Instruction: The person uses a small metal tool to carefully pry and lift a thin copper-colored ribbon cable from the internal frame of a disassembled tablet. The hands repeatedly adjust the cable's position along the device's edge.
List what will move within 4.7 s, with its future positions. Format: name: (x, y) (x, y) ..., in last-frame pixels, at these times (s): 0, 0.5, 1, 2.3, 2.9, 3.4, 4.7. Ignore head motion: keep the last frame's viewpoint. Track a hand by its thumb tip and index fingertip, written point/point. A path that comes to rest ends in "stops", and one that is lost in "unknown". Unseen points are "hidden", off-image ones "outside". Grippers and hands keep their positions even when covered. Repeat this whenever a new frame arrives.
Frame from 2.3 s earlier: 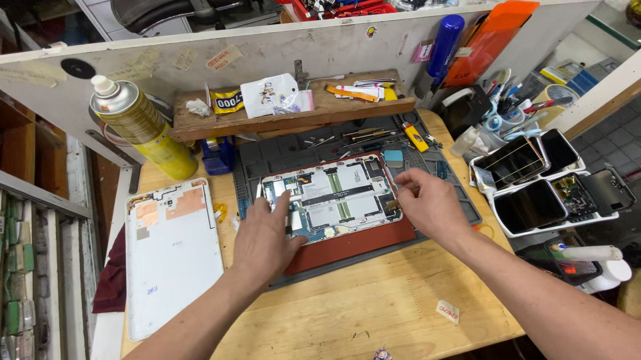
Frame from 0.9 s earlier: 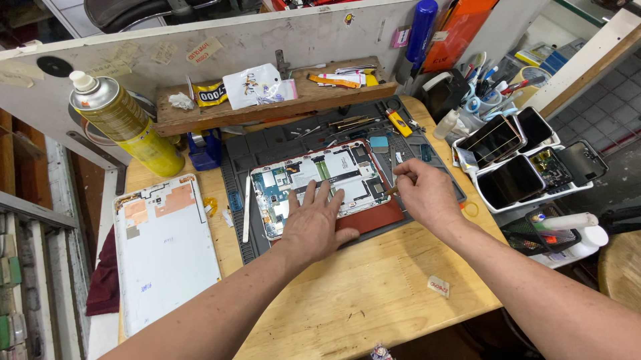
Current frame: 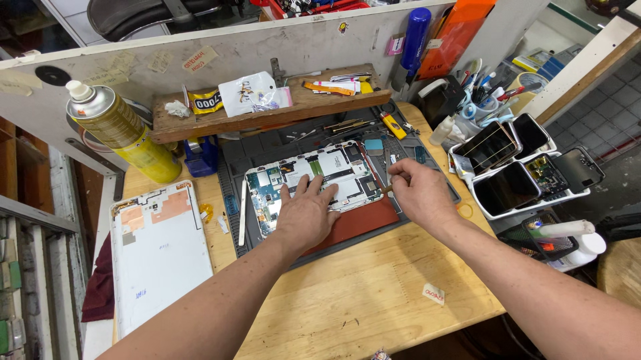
small brass screwdriver tool: (387, 189) (385, 191) (381, 187) hidden hidden hidden (376, 177)
left hand: (338, 216)/(334, 189) (337, 217)/(333, 190) (337, 216)/(334, 190) (337, 216)/(334, 189) (336, 215)/(333, 186) (338, 215)/(335, 186) (350, 201)/(348, 193)
right hand: (397, 178)/(392, 172) (393, 180)/(389, 176) (383, 185)/(376, 178) (378, 184)/(374, 184) (376, 175)/(371, 165) (373, 181)/(354, 174) (381, 177)/(367, 173)

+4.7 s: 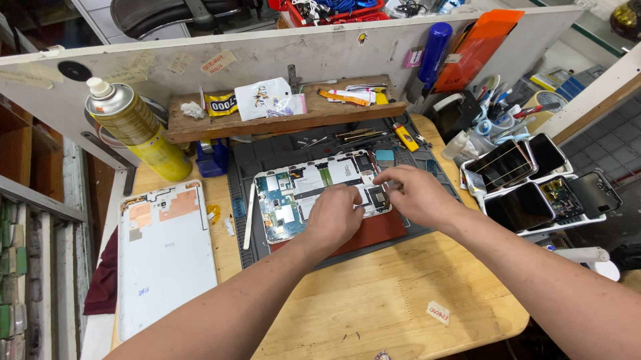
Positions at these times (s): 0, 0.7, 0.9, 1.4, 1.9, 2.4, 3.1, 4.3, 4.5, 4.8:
small brass screwdriver tool: (386, 190) (402, 194) (397, 195) (407, 198) (364, 208) (327, 220) hidden hidden hidden hidden
left hand: (358, 213)/(356, 205) (379, 215)/(376, 212) (372, 207)/(372, 208) (273, 161)/(274, 159) (271, 170)/(272, 168) (301, 232)/(303, 218) (309, 231)/(312, 220) (305, 233)/(313, 225) stops
right hand: (391, 191)/(377, 186) (403, 194)/(392, 183) (404, 188)/(392, 177) (411, 187)/(405, 180) (367, 197)/(362, 190) (333, 209)/(327, 203) (308, 213)/(323, 212) (319, 214)/(298, 211) (316, 211)/(300, 208) (318, 214)/(305, 209)

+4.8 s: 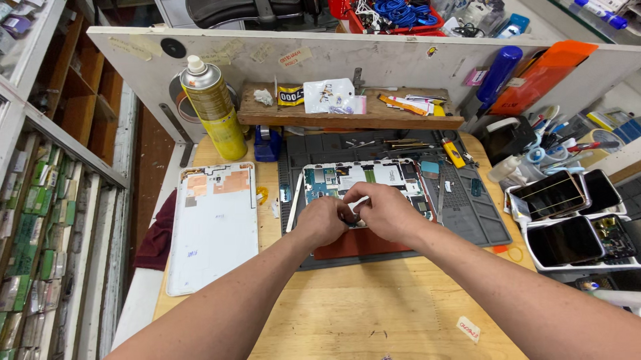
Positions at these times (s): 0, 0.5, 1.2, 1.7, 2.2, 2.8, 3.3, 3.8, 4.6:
small brass screwdriver tool: hidden (366, 209) (395, 212) (361, 214) (346, 218) (326, 215) (326, 217) (326, 217) hidden
left hand: (343, 228)/(351, 221) (351, 226)/(348, 224) (303, 159)/(312, 152) (324, 212)/(293, 178) (298, 218)/(291, 197) (312, 226)/(305, 219) stops
right hand: (361, 209)/(349, 204) (372, 199)/(366, 191) (402, 200)/(397, 197) (366, 204)/(359, 200) (349, 206)/(345, 204) (329, 204)/(325, 202) (329, 206)/(325, 202) (328, 206)/(325, 202) (316, 212)/(319, 208)

